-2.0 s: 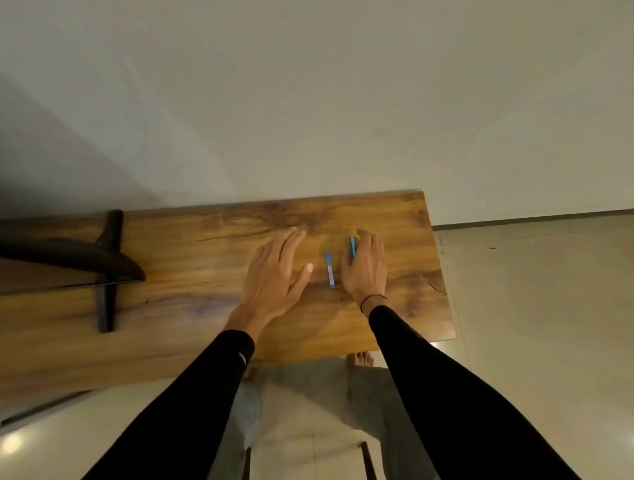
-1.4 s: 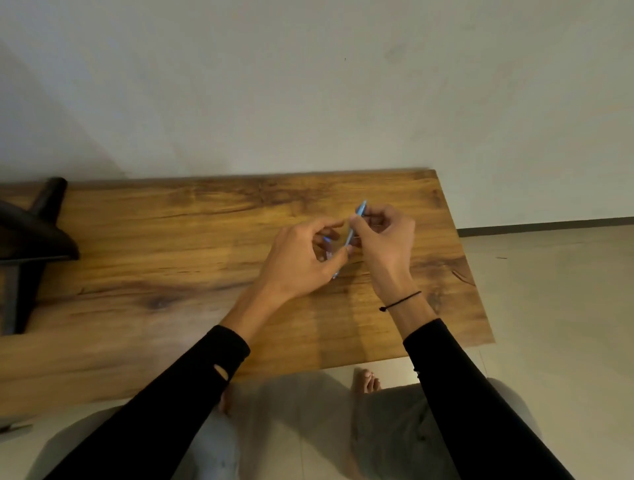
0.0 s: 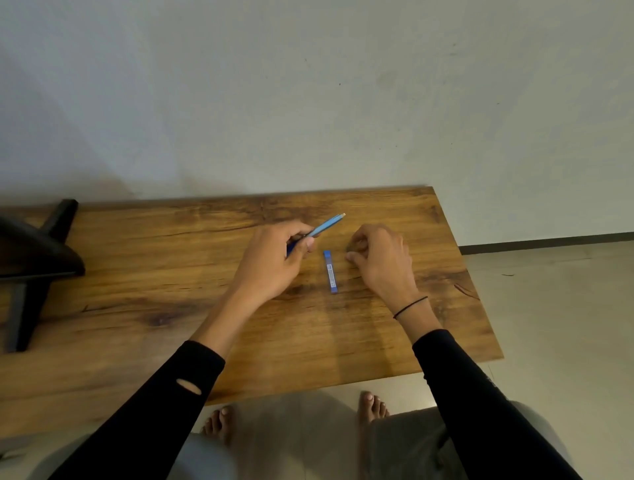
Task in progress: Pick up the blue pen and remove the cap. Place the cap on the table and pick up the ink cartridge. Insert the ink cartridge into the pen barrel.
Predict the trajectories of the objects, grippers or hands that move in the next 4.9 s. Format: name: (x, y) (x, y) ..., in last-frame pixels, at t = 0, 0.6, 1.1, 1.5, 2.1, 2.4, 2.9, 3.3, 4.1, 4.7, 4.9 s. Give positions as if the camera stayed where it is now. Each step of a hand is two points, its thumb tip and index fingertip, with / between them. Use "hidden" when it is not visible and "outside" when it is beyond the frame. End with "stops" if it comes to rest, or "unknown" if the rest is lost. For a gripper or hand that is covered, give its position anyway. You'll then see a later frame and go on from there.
blue mechanical pencil: (312, 235) (313, 237) (311, 237) (299, 239) (294, 254) (299, 249) (307, 247) (314, 246) stops
translucent purple lead case: (331, 273) (331, 273) (331, 273) (331, 273) (330, 267) (330, 269) (308, 256) (311, 264) (305, 255) (331, 239) (335, 235)
blue lead case cap: (327, 253) (327, 253) (327, 253) (327, 253) (327, 253) (326, 259) (311, 232) (323, 244) (331, 271) (337, 269) (337, 269)
tiny white pencil eraser: (344, 215) (346, 222) (355, 244) (361, 260) hidden hidden hidden hidden hidden hidden hidden
left hand: (312, 239)/(318, 237) (313, 242)/(320, 234) (311, 240)/(316, 236) (303, 238)/(301, 232) (303, 250)/(290, 238) (303, 239)/(294, 237) (310, 240)/(316, 249) (319, 250)/(325, 256) (309, 242)/(316, 248) (348, 243)/(350, 230) (349, 241)/(356, 224)
right hand: (350, 252)/(354, 240) (349, 224)/(348, 223) (367, 239)/(370, 247) (358, 243)/(372, 252) (322, 258)/(338, 261) (325, 264)/(342, 268) (314, 248)/(319, 255) (328, 242)/(331, 247) (334, 265)/(336, 268) (401, 194)/(343, 187) (414, 191)/(348, 182)

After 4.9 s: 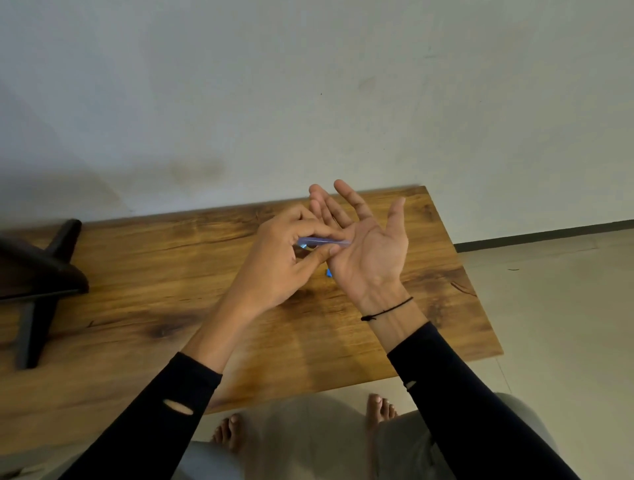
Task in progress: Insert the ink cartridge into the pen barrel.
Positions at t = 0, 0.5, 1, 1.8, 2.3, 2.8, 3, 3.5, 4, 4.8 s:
blue mechanical pencil: (301, 253) (301, 253) (301, 253) (301, 253) (301, 253) (301, 253) (301, 253) (301, 253) (292, 258) (316, 215)
translucent purple lead case: (323, 241) (333, 238) (316, 240) (328, 294) stops
thin dark pencil lead: hidden (354, 245) (358, 240) (366, 237) (364, 239) (352, 243) (338, 235) hidden hidden (346, 186)
left hand: (337, 246)/(343, 229) (335, 242)/(354, 231) (331, 243)/(339, 230) (342, 303)/(337, 278) (345, 245)/(341, 231) (340, 245)/(340, 242) (329, 232)/(331, 232) (308, 215)/(309, 215) (310, 248)/(298, 230) (313, 215)/(310, 216)
right hand: (398, 194)/(335, 189) (407, 195)/(339, 190) (425, 191)/(356, 181) (433, 186)/(364, 175) (430, 186)/(359, 177) (414, 186)/(345, 181) (388, 184)/(339, 186) (317, 215)/(321, 215) (346, 209)/(350, 210) (362, 175)/(362, 178)

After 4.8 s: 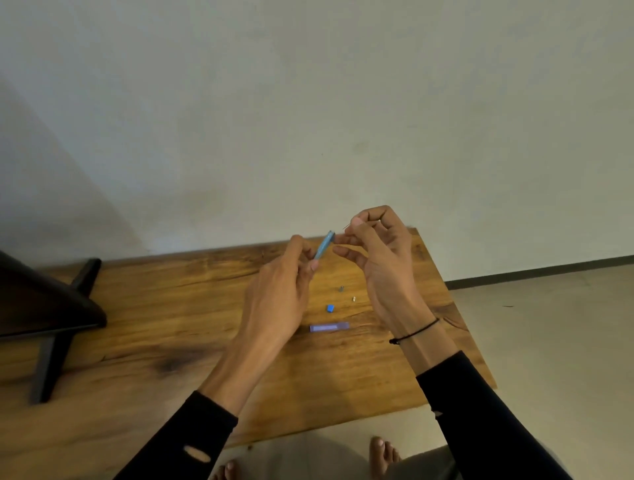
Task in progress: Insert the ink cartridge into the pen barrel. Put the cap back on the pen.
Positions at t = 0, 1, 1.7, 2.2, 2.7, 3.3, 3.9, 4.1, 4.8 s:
blue mechanical pencil: (317, 256) (314, 259) (303, 259) (298, 260) (304, 262) (311, 271) (309, 277) (308, 279) (303, 268)
small clear pencil end cap: (340, 288) (340, 288) (340, 288) (340, 288) (340, 288) (340, 288) (340, 288) (340, 288) (344, 265)
tiny white pencil eraser: (354, 299) (354, 299) (354, 299) hidden hidden (339, 250) (340, 259) (340, 261) (332, 244)
left hand: (314, 256)/(311, 256) (314, 257)/(310, 255) (308, 255)/(305, 254) (309, 257)/(304, 255) (313, 262)/(308, 259) (315, 268)/(311, 266) (315, 273)/(310, 270) (313, 272)/(309, 269) (310, 265)/(305, 264)
right hand: (356, 222)/(356, 224) (338, 230)/(338, 232) (364, 289)/(356, 287) (356, 294)/(352, 288) (350, 250)/(349, 245) (347, 247)/(342, 246) (346, 255)/(342, 255) (346, 259)/(341, 260) (348, 295)/(336, 274)

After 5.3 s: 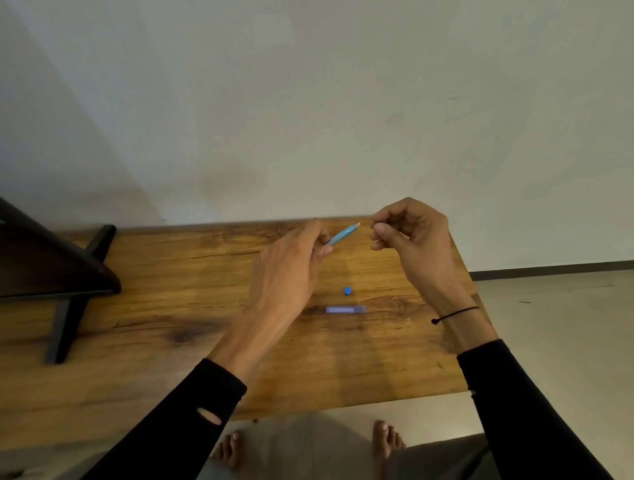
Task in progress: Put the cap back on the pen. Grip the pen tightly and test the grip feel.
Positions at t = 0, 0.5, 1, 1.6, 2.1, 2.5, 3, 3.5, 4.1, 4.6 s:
blue mechanical pencil: (329, 243) (340, 251) (342, 252) (514, 141) outside outside outside outside outside (587, 27)
small clear pencil end cap: (373, 225) (367, 233) (363, 234) (534, 126) outside outside outside outside outside outside
left hand: (329, 243)/(323, 241) (334, 247)/(328, 242) (338, 245)/(333, 241) (322, 180)/(318, 189) (274, 132)/(279, 144) (305, 144)/(307, 158) (308, 146)/(311, 158) (309, 150)/(310, 163) (311, 153)/(312, 164) (313, 157)/(313, 168)
right hand: (377, 226)/(378, 222) (369, 233)/(369, 226) (362, 231)/(365, 232) (522, 117)/(469, 150) outside outside outside outside outside outside

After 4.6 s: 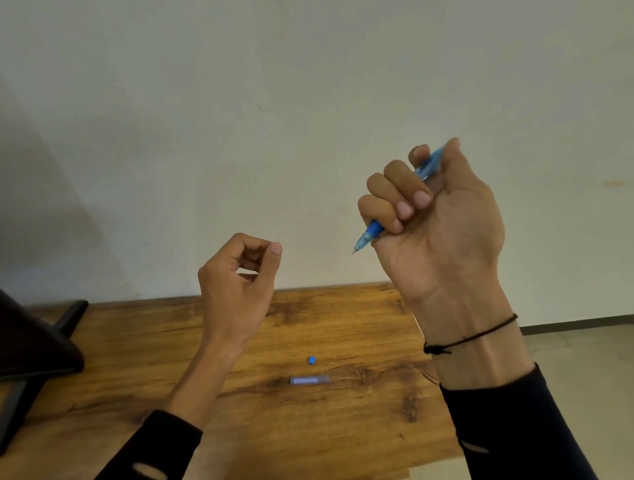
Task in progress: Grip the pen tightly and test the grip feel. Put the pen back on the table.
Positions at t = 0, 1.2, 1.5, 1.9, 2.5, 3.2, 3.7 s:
blue mechanical pencil: (399, 199) (342, 336) (334, 353) (329, 363) stops
translucent purple lead case: (309, 380) (309, 380) (312, 380) (295, 364) (287, 353) (296, 340) (303, 330)
blue lead case cap: (311, 360) (311, 360) (311, 360) (311, 360) hidden hidden (312, 318)
left hand: (273, 245)/(273, 254) (316, 366)/(307, 352) (318, 380)/(314, 366) (306, 357)/(285, 360) (293, 350)/(287, 345) (302, 334)/(296, 332) (305, 334)/(302, 326)
right hand: (446, 143)/(418, 159) (347, 328)/(352, 324) (338, 341)/(344, 332) (321, 348)/(321, 341) (314, 344)/(320, 336) (315, 337)/(317, 333) (315, 322)/(314, 314)

